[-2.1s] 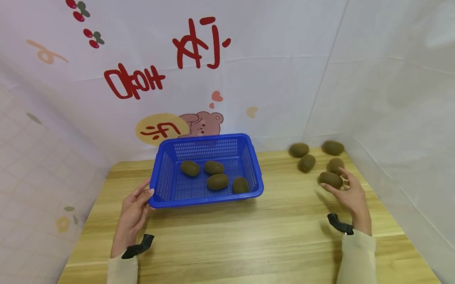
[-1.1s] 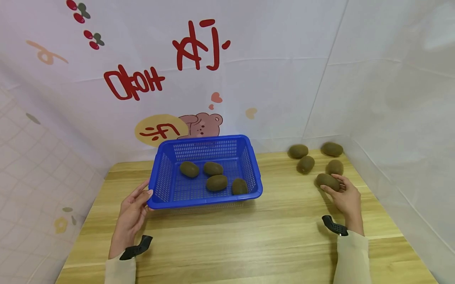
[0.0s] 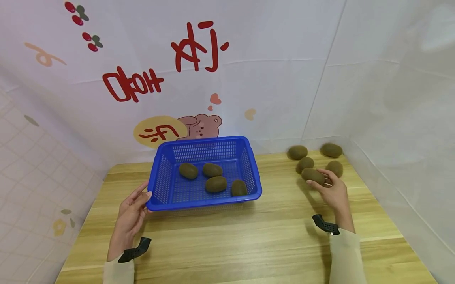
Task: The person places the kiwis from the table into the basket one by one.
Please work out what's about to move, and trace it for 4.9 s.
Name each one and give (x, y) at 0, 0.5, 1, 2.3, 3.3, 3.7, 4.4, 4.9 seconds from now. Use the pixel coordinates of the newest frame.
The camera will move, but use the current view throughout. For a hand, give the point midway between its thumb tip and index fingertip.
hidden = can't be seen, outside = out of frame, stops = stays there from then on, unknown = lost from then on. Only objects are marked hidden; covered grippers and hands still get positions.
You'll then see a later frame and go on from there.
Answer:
brown kiwi: (313, 177) (301, 173) (290, 172) (266, 160) (249, 155) (243, 154) (229, 159) (229, 159)
right hand: (315, 176) (303, 173) (292, 172) (267, 161) (248, 155) (242, 154) (242, 153) (251, 151)

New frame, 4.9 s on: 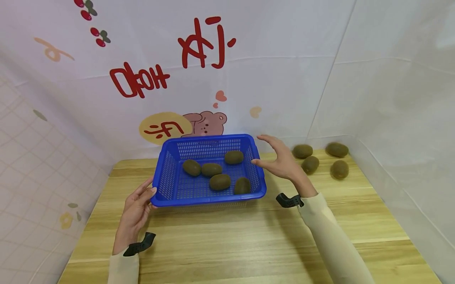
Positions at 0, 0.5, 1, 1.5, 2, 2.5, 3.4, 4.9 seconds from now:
right hand: (256, 149) (272, 147) (287, 145) (302, 146) (310, 150) (313, 155) (311, 161) (306, 157)

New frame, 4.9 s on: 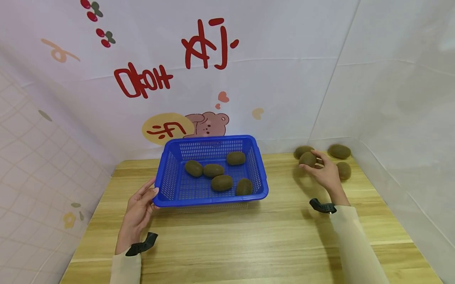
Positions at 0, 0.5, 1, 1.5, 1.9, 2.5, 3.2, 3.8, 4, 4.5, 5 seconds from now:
brown kiwi: (307, 161) (303, 158) (297, 156) (288, 153) (280, 151) (265, 153) (252, 156) (230, 167) stops
right hand: (309, 158) (304, 156) (298, 154) (288, 151) (279, 150) (263, 153) (250, 155) (248, 156) (250, 155) (259, 155) (273, 153)

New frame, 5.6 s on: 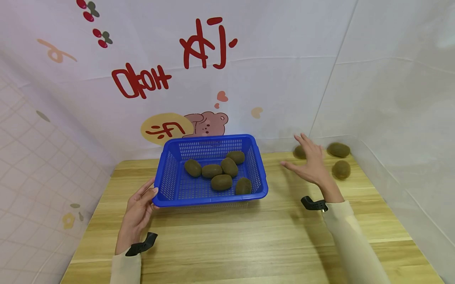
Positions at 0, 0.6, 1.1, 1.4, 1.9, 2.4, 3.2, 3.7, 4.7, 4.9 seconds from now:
brown kiwi: (341, 169) (341, 169) (341, 169) (341, 169) (341, 169) (341, 169) (337, 169) (330, 168) (309, 162) (305, 160)

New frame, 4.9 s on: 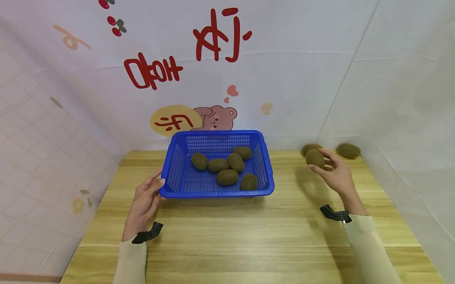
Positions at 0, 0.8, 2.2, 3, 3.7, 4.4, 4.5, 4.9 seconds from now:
brown kiwi: (315, 159) (298, 153) (263, 149) (250, 166) stops
right hand: (317, 157) (298, 151) (261, 148) (260, 150) (275, 148) (290, 146) (292, 146) (299, 145)

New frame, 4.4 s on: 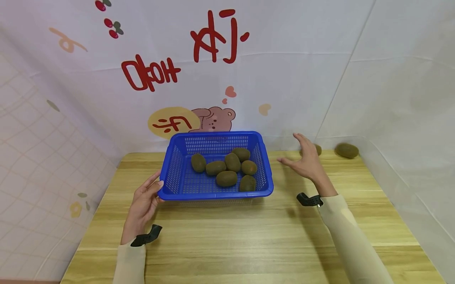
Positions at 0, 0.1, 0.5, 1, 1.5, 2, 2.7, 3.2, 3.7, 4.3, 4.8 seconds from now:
brown kiwi: (316, 150) (316, 150) (316, 150) (316, 150) (316, 150) (311, 150) (311, 150) (309, 148) (307, 147) (301, 146) (292, 143)
right hand: (288, 146) (290, 146) (297, 145) (307, 146) (313, 146) (313, 148) (314, 148) (311, 146) (309, 145) (303, 144) (293, 142)

